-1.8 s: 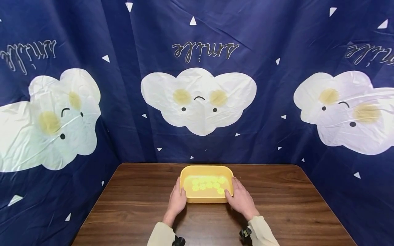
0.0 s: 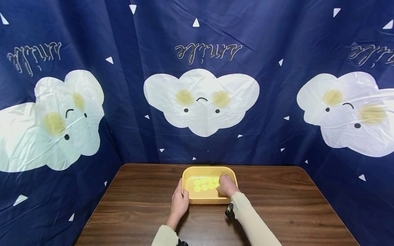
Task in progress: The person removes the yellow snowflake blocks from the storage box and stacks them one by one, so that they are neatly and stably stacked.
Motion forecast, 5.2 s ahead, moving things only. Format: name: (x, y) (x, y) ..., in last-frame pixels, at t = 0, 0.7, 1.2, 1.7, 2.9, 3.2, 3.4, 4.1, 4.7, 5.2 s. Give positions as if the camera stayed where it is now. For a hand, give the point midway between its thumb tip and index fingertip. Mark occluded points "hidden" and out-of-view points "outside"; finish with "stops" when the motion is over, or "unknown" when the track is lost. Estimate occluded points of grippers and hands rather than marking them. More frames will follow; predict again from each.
yellow snowflake block: hidden hidden (223, 172) (251, 178) (259, 193) (258, 193) (258, 193) hidden hidden (258, 194)
right hand: (214, 189) (215, 188) (217, 173) (247, 178) (256, 194) (256, 195) (255, 196) (251, 188) (219, 170) (207, 182)

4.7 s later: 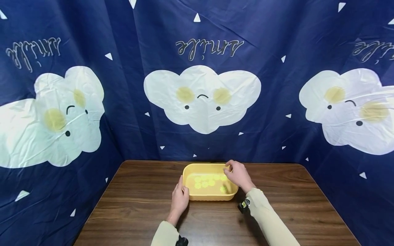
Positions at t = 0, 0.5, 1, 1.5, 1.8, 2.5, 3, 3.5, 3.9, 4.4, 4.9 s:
yellow snowflake block: (212, 183) (212, 183) hidden hidden hidden (214, 178) (226, 169) (243, 169) (254, 176) (260, 185) (260, 190)
right hand: (220, 169) (207, 182) (207, 185) (209, 186) (208, 184) (208, 178) (221, 168) (238, 168) (251, 175) (256, 184) (257, 189)

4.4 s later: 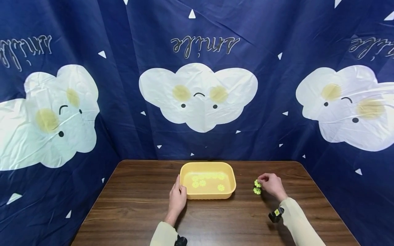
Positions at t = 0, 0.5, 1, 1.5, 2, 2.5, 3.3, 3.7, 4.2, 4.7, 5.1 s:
right hand: (254, 182) (254, 187) (254, 189) (254, 189) (254, 189) (255, 190) (254, 189) (244, 177) (212, 168) (199, 180) (197, 184)

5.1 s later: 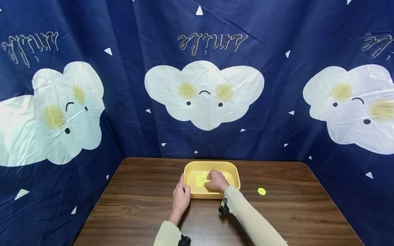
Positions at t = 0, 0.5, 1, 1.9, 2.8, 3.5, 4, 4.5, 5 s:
yellow snowflake block: (206, 182) (206, 182) (208, 181) (221, 171) (255, 172) (262, 189) stops
right hand: (201, 183) (202, 184) (204, 183) (216, 170) (252, 171) (260, 189) stops

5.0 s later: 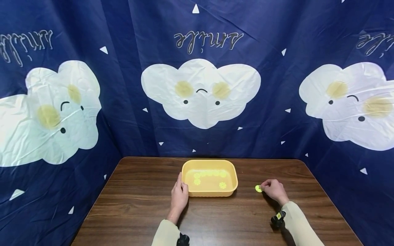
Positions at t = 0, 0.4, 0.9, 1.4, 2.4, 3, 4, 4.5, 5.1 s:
yellow snowflake block: (197, 182) (197, 182) (197, 182) (197, 182) hidden (208, 170) (256, 177) (259, 187) (259, 188)
right hand: (258, 189) (250, 176) (216, 166) (195, 179) (194, 183) (202, 171) (253, 175) (256, 185) (255, 187)

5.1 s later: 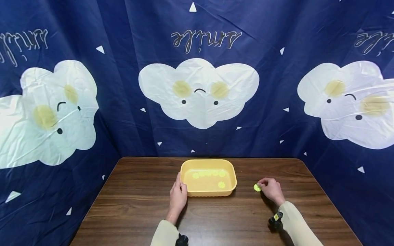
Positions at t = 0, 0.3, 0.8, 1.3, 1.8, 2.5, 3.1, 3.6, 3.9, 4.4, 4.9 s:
yellow snowflake block: (209, 174) (209, 174) (209, 174) (209, 174) (209, 174) (209, 174) (208, 174) (209, 174) (210, 172) (220, 165) (241, 168)
right hand: (254, 186) (254, 187) (254, 187) (249, 179) (220, 165) (204, 174) (204, 177) (205, 176) (205, 174) (215, 164) (237, 168)

